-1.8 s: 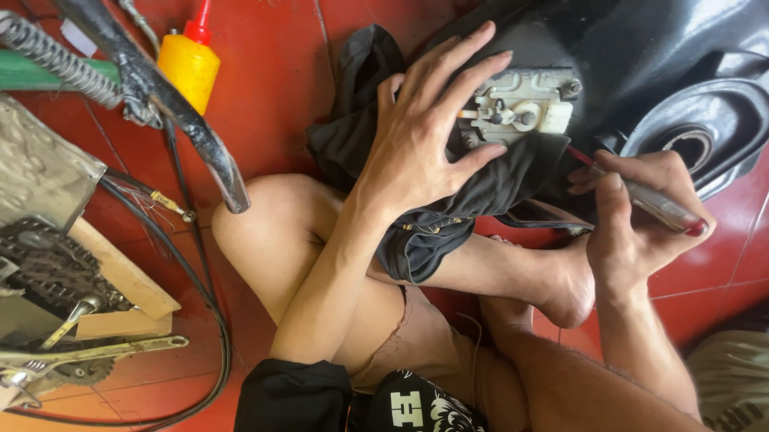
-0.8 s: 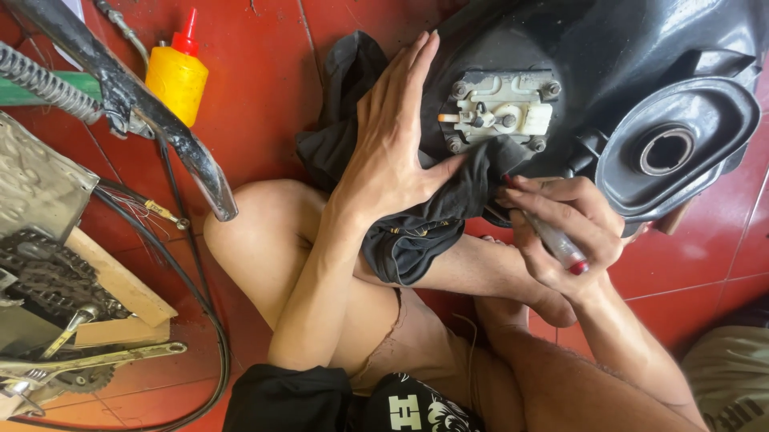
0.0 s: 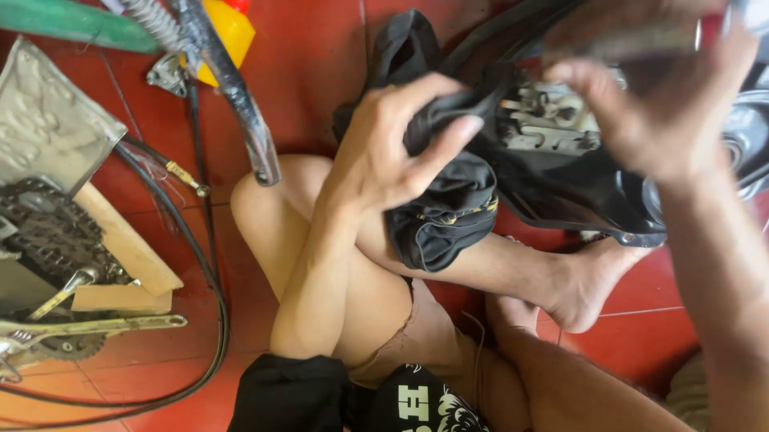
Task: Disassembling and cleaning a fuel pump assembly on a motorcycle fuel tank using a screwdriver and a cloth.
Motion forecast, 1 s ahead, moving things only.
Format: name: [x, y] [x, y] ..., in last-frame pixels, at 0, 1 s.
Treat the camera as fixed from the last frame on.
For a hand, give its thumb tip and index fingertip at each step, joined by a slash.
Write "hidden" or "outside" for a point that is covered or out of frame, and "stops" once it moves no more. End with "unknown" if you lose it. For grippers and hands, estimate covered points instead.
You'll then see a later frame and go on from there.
clear-handled screwdriver with red cap: [631, 42] [556, 39]
dark grey cloth: [435, 174] [448, 159]
left hand: [470, 127]/[467, 112] [494, 98]/[487, 86]
right hand: [535, 70]/[559, 49] [572, 7]/[560, 9]

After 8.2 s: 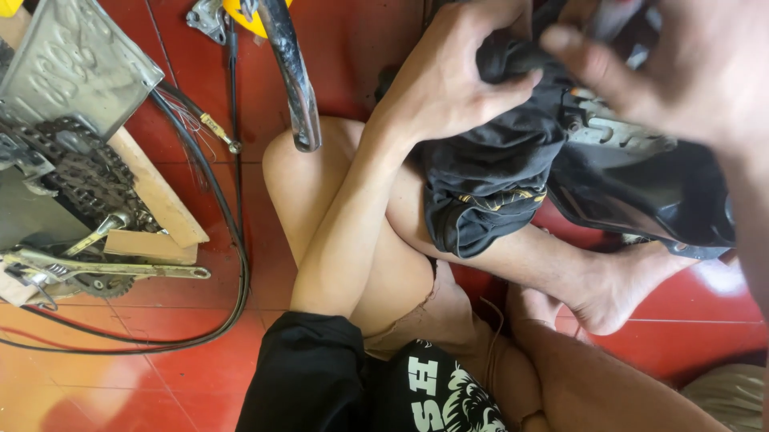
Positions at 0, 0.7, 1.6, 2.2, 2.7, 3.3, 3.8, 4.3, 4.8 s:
clear-handled screwdriver with red cap: hidden [547, 191] [542, 190] [531, 193] [545, 190] [536, 183] [541, 170] [538, 167] [533, 171]
dark grey cloth: [490, 150] [483, 143] [494, 133] [499, 136] [466, 129] [474, 160] [485, 157] [476, 164] [481, 160]
left hand: [531, 82]/[514, 54] [529, 144]/[577, 109] [546, 132]/[561, 117] [546, 137]/[551, 125] [552, 137]/[576, 102] [553, 140]/[577, 108] [551, 140]/[578, 113] [551, 142]/[571, 113] [538, 146]/[558, 121]

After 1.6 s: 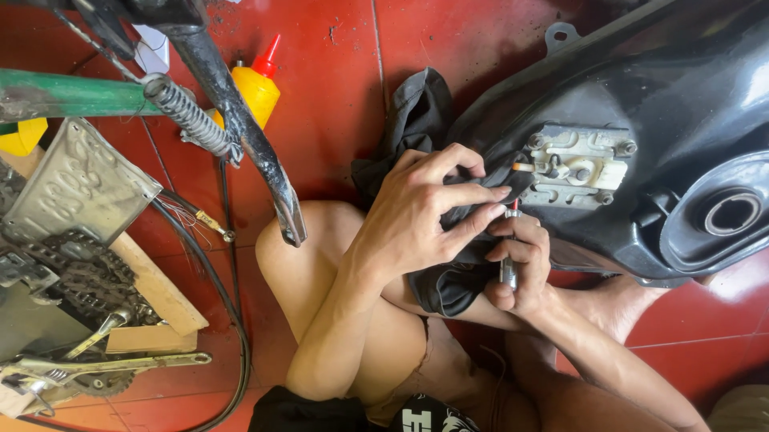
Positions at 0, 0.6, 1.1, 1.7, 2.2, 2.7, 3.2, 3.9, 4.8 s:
clear-handled screwdriver with red cap: [509, 246] [502, 249] [509, 250] [500, 245] [501, 236] [498, 232] [495, 236] [546, 241] [574, 107]
dark grey cloth: [451, 216] [456, 217] [429, 212] [439, 239] [447, 236] [442, 240] [446, 238] [450, 233] [449, 227]
left hand: [493, 212]/[503, 197] [494, 215]/[497, 204] [501, 212]/[514, 182] [502, 215]/[515, 189] [499, 217]/[516, 194] [501, 217]/[512, 191] [490, 222]/[502, 200] [496, 219]/[508, 179] [517, 159]/[515, 145]
right hand: [495, 282]/[494, 253] [482, 271]/[491, 252] [504, 284]/[532, 226] [508, 252]/[487, 252] [502, 248]/[480, 252] [500, 246]/[478, 244] [498, 253]/[481, 262] [520, 260]/[529, 232] [531, 137]/[568, 117]

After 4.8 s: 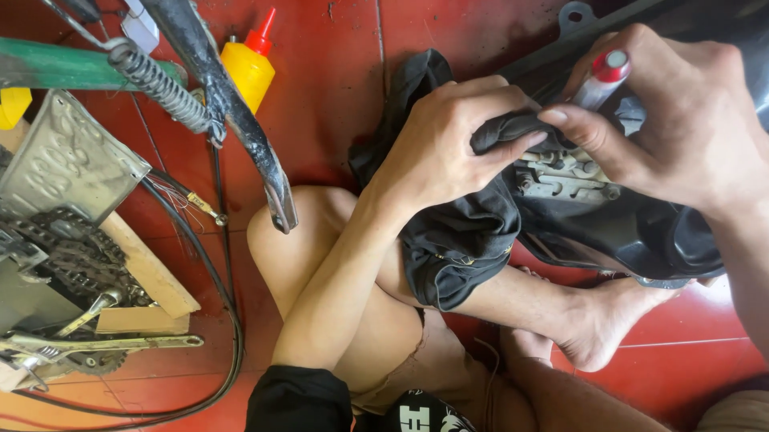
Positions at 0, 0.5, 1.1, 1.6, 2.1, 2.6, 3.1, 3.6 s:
clear-handled screwdriver with red cap: [597, 86] [463, 195] [469, 137] [453, 129] [445, 147] [443, 164] [439, 150] [447, 130]
dark grey cloth: [454, 210] [456, 185] [475, 193] [479, 194] [486, 210] [477, 232] [472, 218] [466, 216]
left hand: [531, 141]/[530, 125] [489, 170]/[532, 103] [512, 141]/[513, 128] [483, 142]/[492, 133] [482, 156]/[498, 134] [525, 205]/[507, 173] [526, 152]/[513, 117] [531, 139]/[525, 127]
right hand: [547, 118]/[590, 97] [508, 171]/[486, 154] [705, 187]/[724, 184] [654, 200]/[671, 202] [562, 147]/[575, 138] [508, 192]/[502, 201] [511, 230]/[532, 193] [498, 231]/[494, 186]

